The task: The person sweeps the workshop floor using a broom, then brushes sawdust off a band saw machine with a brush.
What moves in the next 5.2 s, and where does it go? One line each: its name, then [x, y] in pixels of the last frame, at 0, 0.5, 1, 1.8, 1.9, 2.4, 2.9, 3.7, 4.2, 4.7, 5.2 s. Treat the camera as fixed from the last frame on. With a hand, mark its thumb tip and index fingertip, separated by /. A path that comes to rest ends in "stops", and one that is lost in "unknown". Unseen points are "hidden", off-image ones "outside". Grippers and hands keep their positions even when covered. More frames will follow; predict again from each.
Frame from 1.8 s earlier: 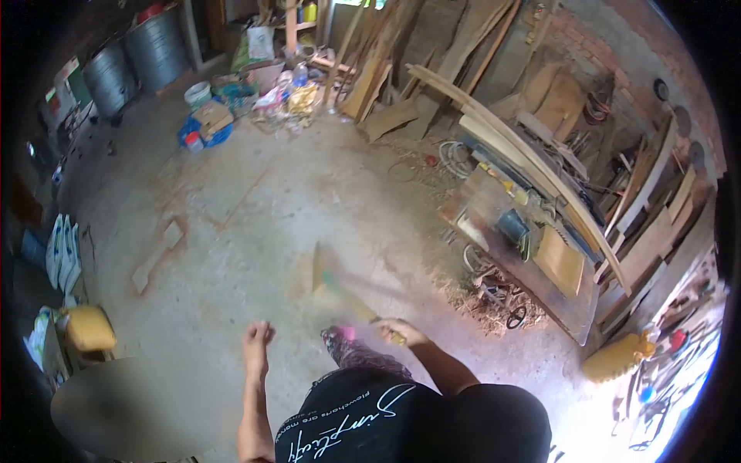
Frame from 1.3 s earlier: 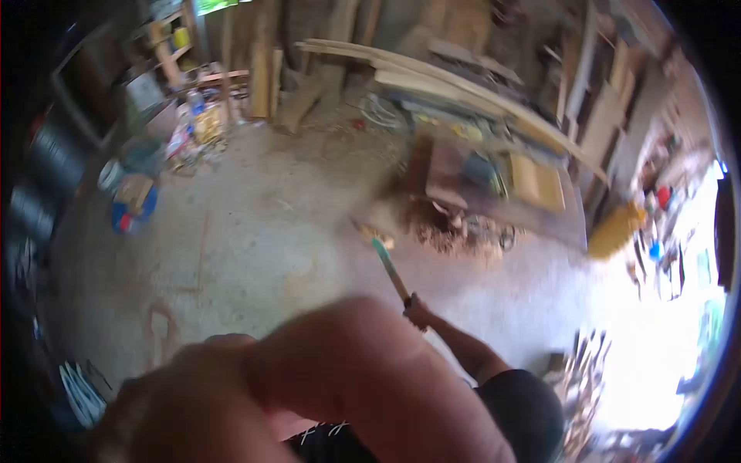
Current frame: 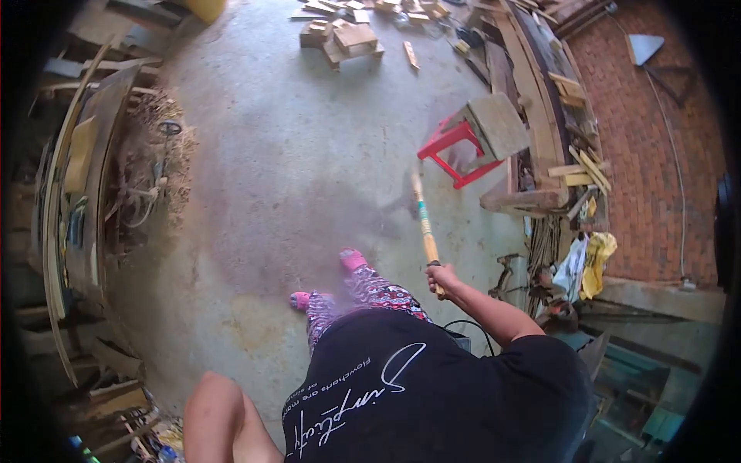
straw broom with teal binding: hidden hidden [292, 191] [281, 242] [240, 271] [152, 349] [173, 416] [118, 426] [122, 437] [120, 441] [112, 430]

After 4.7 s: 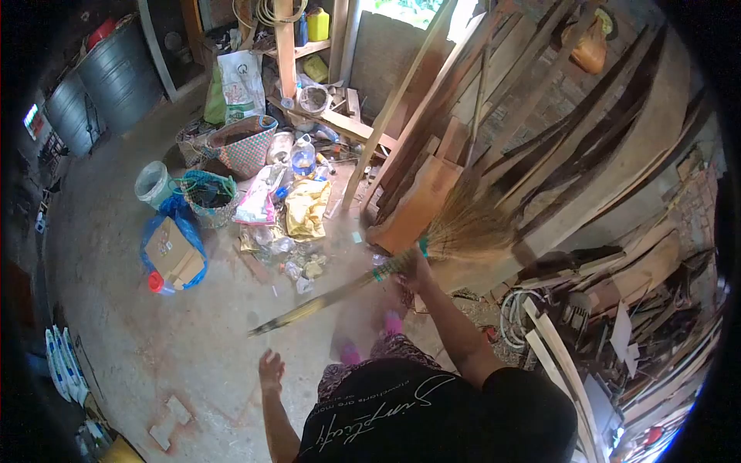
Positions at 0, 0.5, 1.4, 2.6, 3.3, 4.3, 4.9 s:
straw broom with teal binding: [399, 262] [416, 196] [429, 179] hidden hidden hidden hidden
left hand: [276, 358]/[270, 351] [319, 339]/[315, 338] [322, 273]/[318, 276] [401, 339]/[401, 336] [427, 461]/[425, 457] outside unknown
right hand: [413, 247]/[400, 257] [420, 177]/[415, 182] [409, 226]/[410, 229] [378, 425]/[382, 424] outside outside unknown

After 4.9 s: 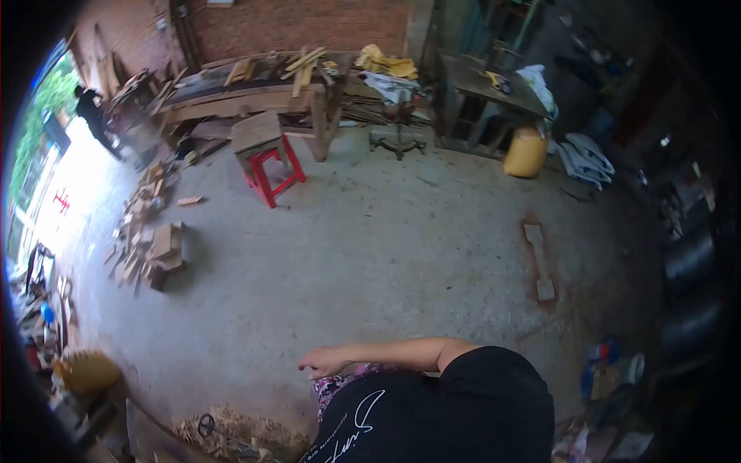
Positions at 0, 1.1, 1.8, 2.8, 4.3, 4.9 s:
yellow-handled paintbrush: hidden [489, 240] [501, 162] [496, 91] [554, 90] [538, 64]
left hand: [197, 442]/[206, 441] [459, 193]/[456, 191] [463, 136]/[461, 134] [476, 81]/[471, 73] [477, 78]/[470, 71] [516, 89]/[509, 82]
right hand: [312, 379]/[301, 368] [496, 216]/[497, 224] [504, 152]/[503, 154] [509, 83]/[508, 85] [551, 91]/[551, 92] [535, 75]/[534, 75]

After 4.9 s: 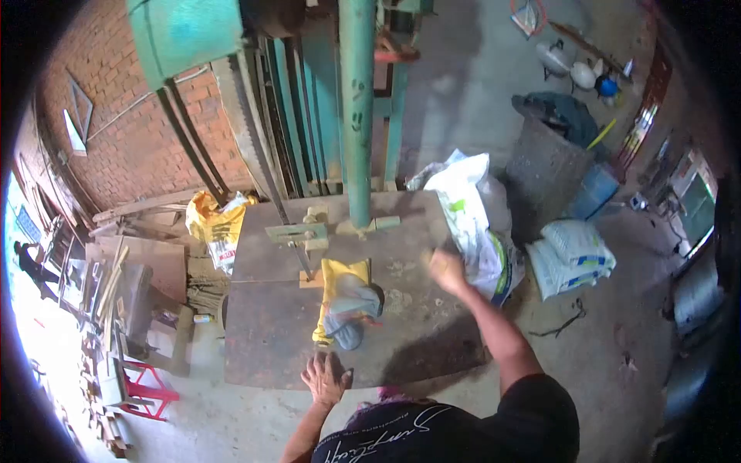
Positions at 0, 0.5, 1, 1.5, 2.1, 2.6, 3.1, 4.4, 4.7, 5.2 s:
yellow-handled paintbrush: [433, 259] [348, 235] [349, 251] [393, 246] [440, 169] [416, 180] [388, 184] [204, 42] [267, 154] [271, 205]
left hand: [348, 374]/[329, 354] [348, 380]/[326, 361] [346, 382]/[326, 363] [347, 382]/[326, 364] [348, 382]/[326, 363] [348, 382]/[326, 364] [347, 381]/[325, 363] [312, 393]/[313, 372] [308, 394]/[310, 371] [306, 392]/[310, 373]
right hand: [434, 270]/[433, 270] [373, 258]/[374, 255] [377, 283]/[376, 275] [417, 264]/[419, 266] [471, 196]/[473, 198] [458, 168]/[461, 169] [447, 182]/[448, 182] [207, 40]/[220, 44] [267, 98]/[271, 104] [276, 190]/[282, 196]

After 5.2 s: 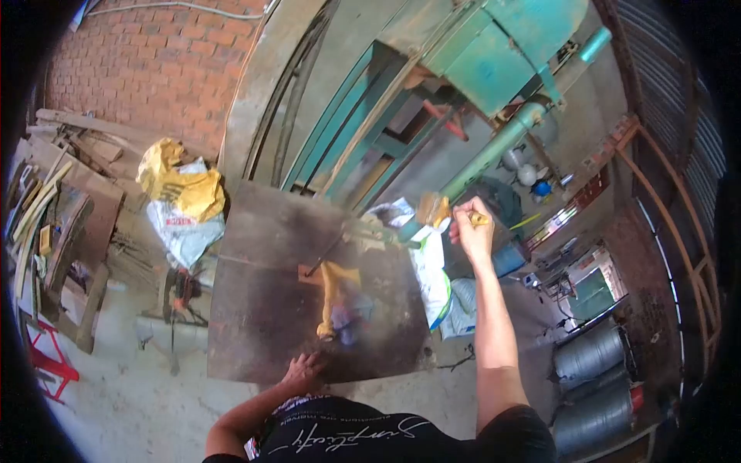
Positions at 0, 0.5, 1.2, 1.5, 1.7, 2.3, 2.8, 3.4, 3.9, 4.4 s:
yellow-handled paintbrush: [441, 213] [412, 287] [431, 293] [448, 216] [422, 215] [428, 212] [403, 260] [415, 265] [286, 320] [430, 294]
grey power sander with yellow dust bag: [344, 309] [344, 309] [349, 311] [333, 335] [308, 348] [308, 350] [308, 349] [307, 349] [237, 372] [257, 351]
left hand: [321, 385]/[327, 365] [330, 336]/[315, 316] [354, 320]/[334, 310] [338, 341]/[322, 324] [309, 359]/[294, 344] [308, 363]/[291, 348] [306, 363]/[288, 347] [300, 361]/[287, 349] [251, 383]/[232, 366] [265, 361]/[250, 347]
right hand: [460, 208]/[461, 213] [435, 289]/[435, 291] [446, 302]/[441, 298] [458, 227]/[453, 223] [430, 207]/[426, 207] [436, 215]/[435, 217] [417, 264]/[419, 266] [432, 270]/[433, 272] [307, 317]/[305, 315] [424, 293]/[425, 291]

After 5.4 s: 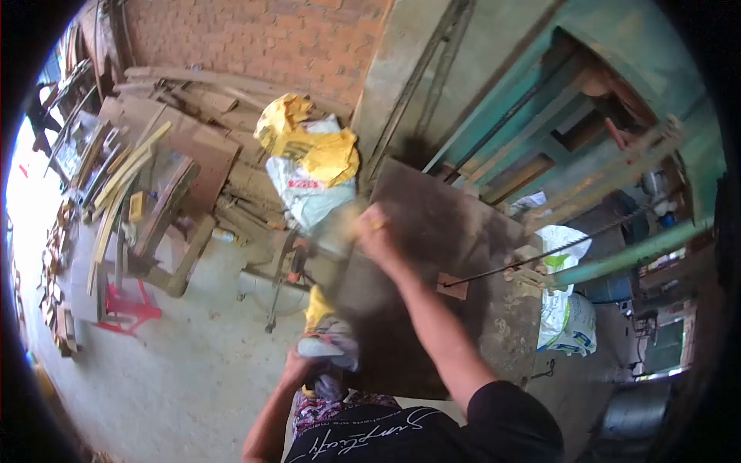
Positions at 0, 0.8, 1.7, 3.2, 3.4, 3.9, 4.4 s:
yellow-handled paintbrush: [351, 227] [388, 177] [559, 329] [620, 254] [666, 217] [660, 218] [670, 214]
grey power sander with yellow dust bag: [328, 345] [310, 345] [404, 401] [475, 365] [469, 371] stops
left hand: [326, 360]/[320, 340] [311, 359]/[302, 343] [403, 411]/[390, 390] [475, 372]/[470, 360] [468, 368]/[462, 357] [473, 379]/[460, 370] [475, 377]/[467, 366]
right hand: [367, 218]/[370, 218] [381, 196]/[383, 192] [553, 327]/[552, 329] [623, 256]/[621, 254] [663, 226]/[662, 222] [666, 227]/[665, 224] [677, 212]/[676, 212]

